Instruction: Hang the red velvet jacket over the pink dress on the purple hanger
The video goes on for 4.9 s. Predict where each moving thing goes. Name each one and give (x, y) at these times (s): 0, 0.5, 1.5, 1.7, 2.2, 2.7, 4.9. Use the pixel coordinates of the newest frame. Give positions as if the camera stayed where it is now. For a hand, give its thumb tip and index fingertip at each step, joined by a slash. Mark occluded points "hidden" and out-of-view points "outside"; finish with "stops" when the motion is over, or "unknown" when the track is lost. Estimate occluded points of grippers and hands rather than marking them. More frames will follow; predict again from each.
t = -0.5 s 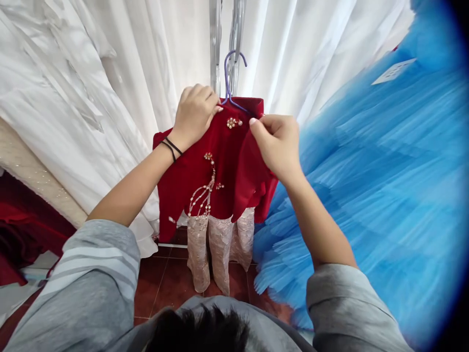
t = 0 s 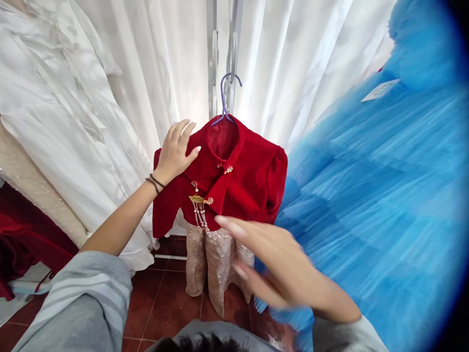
red velvet jacket: (222, 178) (223, 180) (219, 187) (218, 188) (221, 185) (216, 183) (279, 248)
left hand: (201, 147)/(197, 125) (204, 150)/(202, 128) (194, 126)/(197, 129) (218, 154)/(220, 153) (219, 154)/(221, 144) (207, 176)/(205, 177) (189, 216)/(192, 215)
right hand: (230, 258)/(209, 224) (282, 181)/(265, 165) (256, 142)/(261, 147) (242, 169)/(248, 174) (201, 192)/(200, 186) (262, 216)/(257, 223) unknown

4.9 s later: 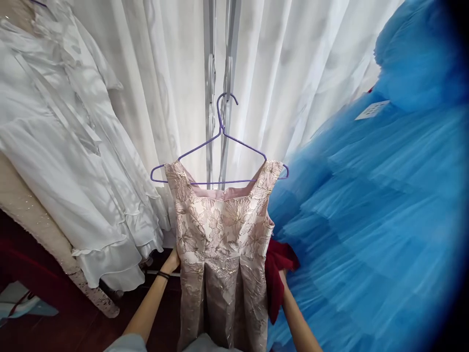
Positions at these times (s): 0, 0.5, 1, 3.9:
red velvet jacket: (278, 269) hidden hidden outside
pink brocade dress: (222, 249) (211, 238) (213, 235) (204, 275)
left hand: (183, 232)/(187, 230) (185, 236)/(182, 235) (150, 179)/(143, 164) (144, 235)/(141, 227)

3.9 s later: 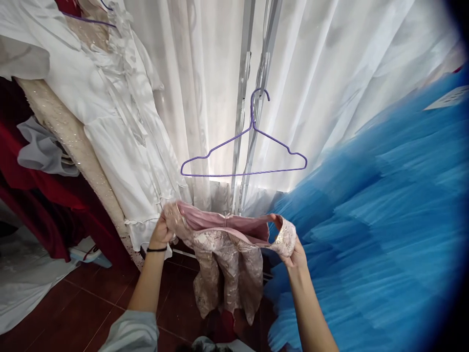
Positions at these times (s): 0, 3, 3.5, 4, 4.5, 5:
red velvet jacket: (228, 325) hidden (273, 273) (285, 291) (243, 264) (211, 272)
pink brocade dress: (227, 252) (239, 217) stops

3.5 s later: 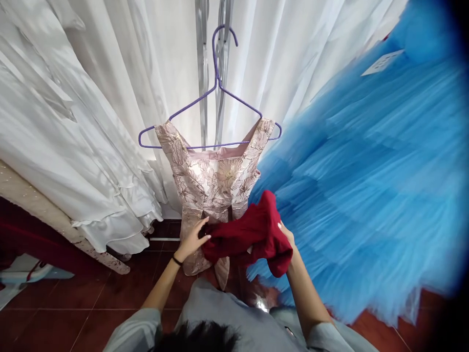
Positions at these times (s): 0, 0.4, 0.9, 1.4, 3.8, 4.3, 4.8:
red velvet jacket: (249, 236) (259, 247) (222, 235) (193, 251) hidden (215, 140) (210, 119)
left hand: (207, 235)/(209, 222) (207, 236)/(209, 240) (170, 213)/(167, 216) (160, 241)/(159, 235) unknown
right hand: (275, 223)/(272, 222) (296, 214)/(320, 225) (301, 234)/(291, 222) (240, 230)/(226, 220) unknown

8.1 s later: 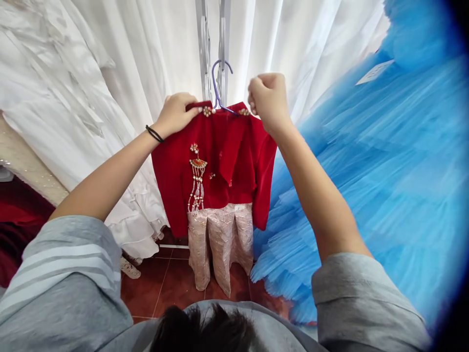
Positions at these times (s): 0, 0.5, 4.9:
red velvet jacket: (216, 164) (214, 172) (217, 288)
left hand: (200, 113)/(199, 116) (213, 148)/(215, 145) (156, 148)/(151, 137)
right hand: (242, 98)/(235, 113) (229, 154)/(235, 158) (271, 151)/(277, 139)

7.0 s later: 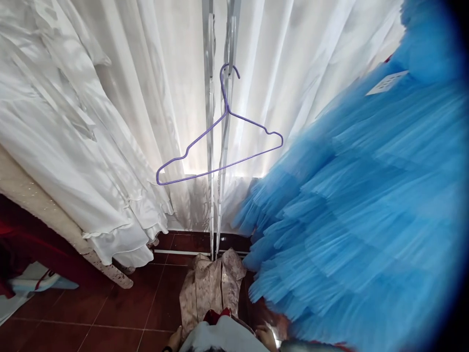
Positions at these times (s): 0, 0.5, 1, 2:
pink brocade dress: hidden hidden (213, 286) (222, 235)

